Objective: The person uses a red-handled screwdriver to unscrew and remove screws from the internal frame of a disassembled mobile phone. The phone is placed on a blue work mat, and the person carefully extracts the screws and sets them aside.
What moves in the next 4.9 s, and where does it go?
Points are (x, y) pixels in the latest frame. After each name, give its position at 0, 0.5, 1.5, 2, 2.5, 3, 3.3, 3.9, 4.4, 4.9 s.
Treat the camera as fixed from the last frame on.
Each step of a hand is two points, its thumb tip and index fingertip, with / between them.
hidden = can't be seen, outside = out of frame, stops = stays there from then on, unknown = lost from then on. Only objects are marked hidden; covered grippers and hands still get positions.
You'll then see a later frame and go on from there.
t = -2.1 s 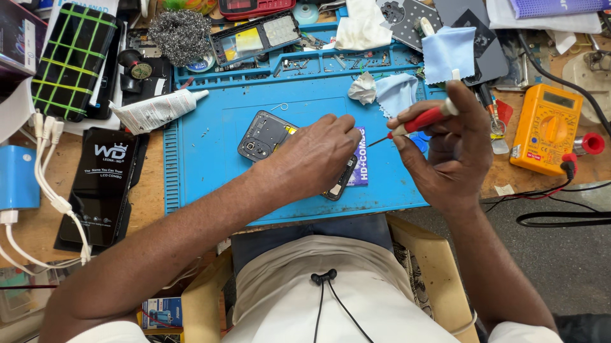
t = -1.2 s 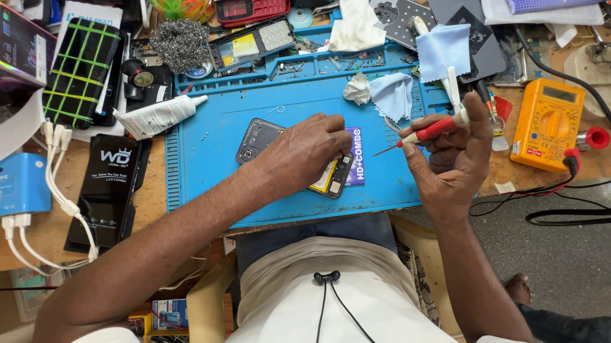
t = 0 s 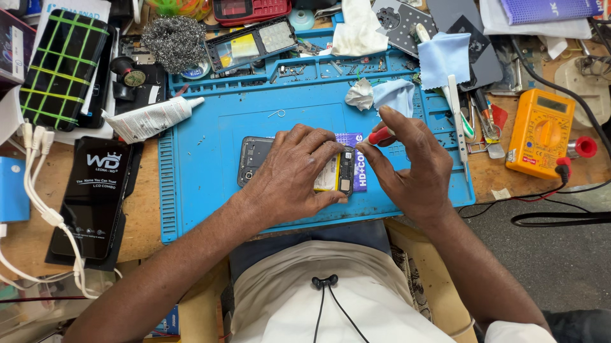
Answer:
red-handled screwdriver: (379, 136) (373, 126) (370, 121) (388, 113) (395, 126) (406, 115) (441, 102) (308, 163) (296, 171) (291, 174)
disassembled phone with yellow-edged battery: (296, 165) (296, 166) (296, 169) (296, 169) (293, 163) (299, 166) (297, 167) (310, 163) (311, 163) (315, 174)
left hand: (345, 208)/(341, 148) (345, 196)/(341, 141) (371, 141)/(379, 91) (339, 144)/(344, 125) (327, 202)/(343, 137) (272, 206)/(271, 134) (283, 203)/(279, 130) (287, 198)/(282, 135) (290, 199)/(282, 135) (296, 182)/(295, 128)
right hand: (360, 146)/(385, 109) (361, 145)/(362, 101) (358, 145)/(365, 95) (373, 130)/(397, 76) (437, 118)/(447, 92) (407, 122)/(413, 84) (424, 116)/(471, 63) (312, 171)/(315, 130) (297, 184)/(292, 151) (301, 186)/(279, 159)

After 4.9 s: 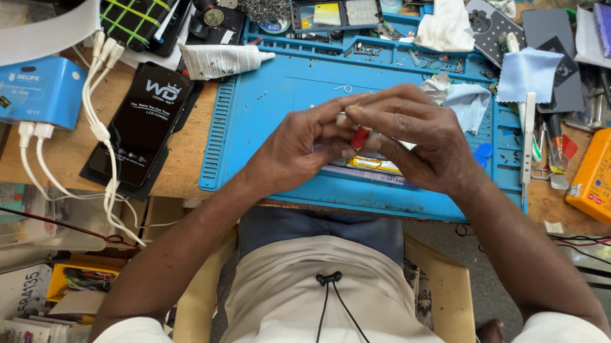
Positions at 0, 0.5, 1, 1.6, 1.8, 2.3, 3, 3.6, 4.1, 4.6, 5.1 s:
red-handled screwdriver: (360, 137) (366, 141) (369, 141) (366, 142) (368, 143) (387, 123) (376, 134) (375, 136) (391, 125) (456, 94) (467, 91)
left hand: (352, 154)/(367, 97) (371, 161)/(376, 89) (367, 158)/(392, 91) (360, 160)/(373, 106) (348, 156)/(356, 123) (341, 155)/(343, 148) (334, 173)/(351, 128) (336, 174)/(347, 137) (338, 166)/(341, 159) (345, 161)/(348, 155) (353, 166)/(345, 159)
right hand: (362, 155)/(355, 117) (361, 157)/(363, 118) (362, 159)/(367, 117) (368, 156)/(365, 118) (364, 159)/(363, 118) (377, 136)/(403, 77) (363, 151)/(372, 100) (362, 157)/(363, 110) (375, 144)/(402, 78) (429, 114)/(492, 59) (447, 99)/(463, 81)

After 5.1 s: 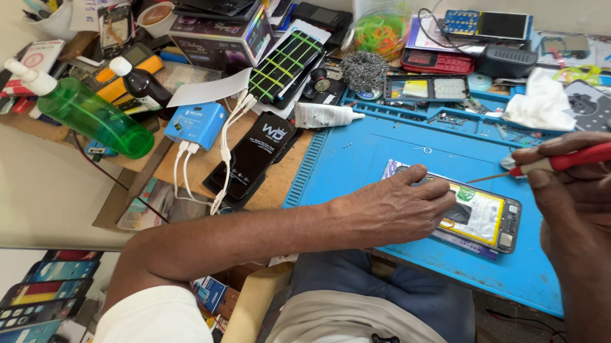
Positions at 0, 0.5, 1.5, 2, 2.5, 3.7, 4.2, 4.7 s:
red-handled screwdriver: (559, 163) (574, 157) (604, 196) outside (549, 211) (445, 199) (458, 195) (489, 190)
disassembled phone with yellow-edged battery: (455, 209) (453, 211) (444, 208) (446, 208) (448, 209) (438, 206) stops
left hand: (420, 222)/(413, 214) (409, 220)/(414, 210) (395, 217)/(401, 209) (396, 216)/(399, 208) (397, 223)/(418, 182) (395, 226)/(413, 175) (395, 228)/(414, 202) (404, 213)/(405, 205)
right hand: (535, 170)/(555, 154) (541, 173)/outside (555, 209)/outside (565, 206)/outside (517, 215)/(599, 173) (436, 216)/(449, 172) (440, 212)/(477, 157) (469, 207)/(541, 156)

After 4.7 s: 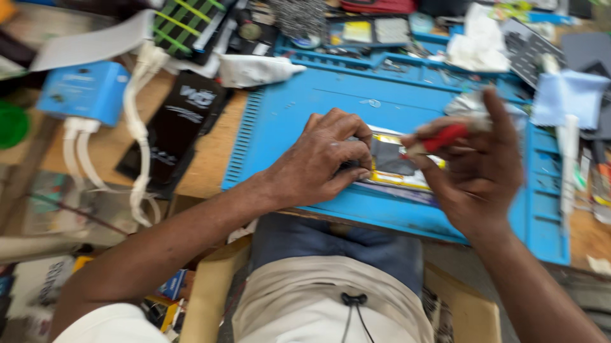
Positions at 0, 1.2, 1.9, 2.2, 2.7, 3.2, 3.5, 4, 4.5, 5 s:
red-handled screwdriver: (440, 139) (394, 132) (390, 122) (391, 120) (385, 125) (390, 125) (388, 123) (390, 122) (402, 113) (396, 116)
left hand: (359, 173)/(358, 165) (336, 184)/(342, 112) (376, 135)/(402, 83) (386, 147)/(409, 78) (392, 155)/(412, 85) (390, 143)/(400, 95) (385, 142)/(399, 95) (378, 154)/(394, 94) (362, 149)/(365, 133) (359, 154)/(365, 141)
right hand: (421, 159)/(490, 98) (378, 148)/(396, 98) (379, 146)/(377, 92) (386, 136)/(390, 88) (383, 133)/(388, 91) (379, 136)/(388, 89) (380, 139)/(385, 87) (379, 141)/(389, 82) (392, 133)/(409, 68) (388, 135)/(398, 75)

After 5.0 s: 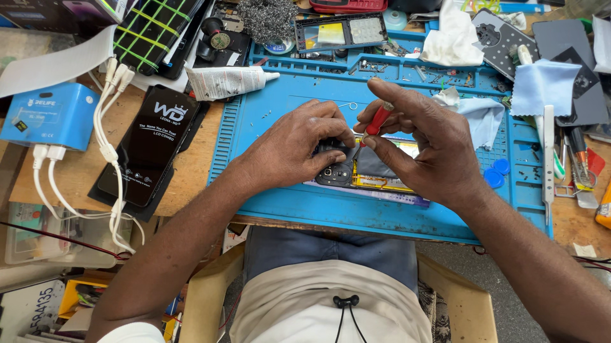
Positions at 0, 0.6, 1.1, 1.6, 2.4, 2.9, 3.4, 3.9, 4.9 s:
red-handled screwdriver: (376, 122) (385, 119) (417, 97) (402, 99) (376, 110) (353, 311) (353, 297) (352, 287) (389, 99)
left hand: (343, 162)/(348, 148) (345, 165)/(350, 152) (258, 121)/(254, 117) (311, 172)/(314, 119) (328, 192)/(337, 126) (330, 188)/(340, 126) (331, 189)/(336, 131) (335, 186)/(349, 152) (334, 197)/(351, 118)
right hand: (370, 143)/(373, 84) (374, 138)/(389, 72) (401, 115)/(443, 52) (387, 117)/(423, 56) (360, 127)/(375, 75) (394, 136)/(371, 110) (340, 244)/(336, 224) (371, 300)/(355, 272) (365, 119)/(384, 57)

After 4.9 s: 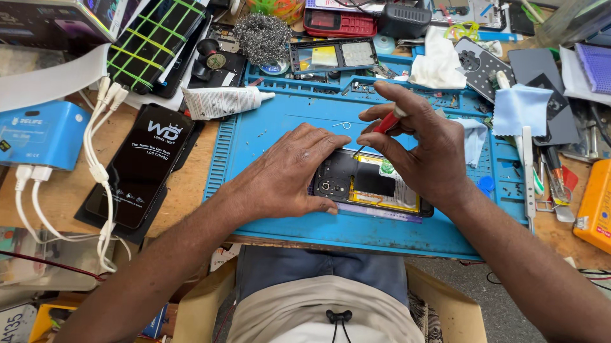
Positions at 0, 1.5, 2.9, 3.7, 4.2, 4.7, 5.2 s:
red-handled screwdriver: (386, 124) (369, 122) (364, 119) (362, 122) (376, 118) (375, 117) (381, 112)
left hand: (331, 216)/(348, 140) (344, 195)/(353, 112) (367, 148)/(369, 106) (366, 151)/(364, 121) (375, 151)/(371, 115) (368, 145)/(374, 82) (345, 130)/(354, 118)
right hand: (362, 141)/(381, 85) (364, 135)/(345, 86) (380, 134)/(383, 90) (384, 116)/(380, 109) (363, 129)/(373, 83) (368, 139)/(369, 86) (373, 133)/(386, 67)

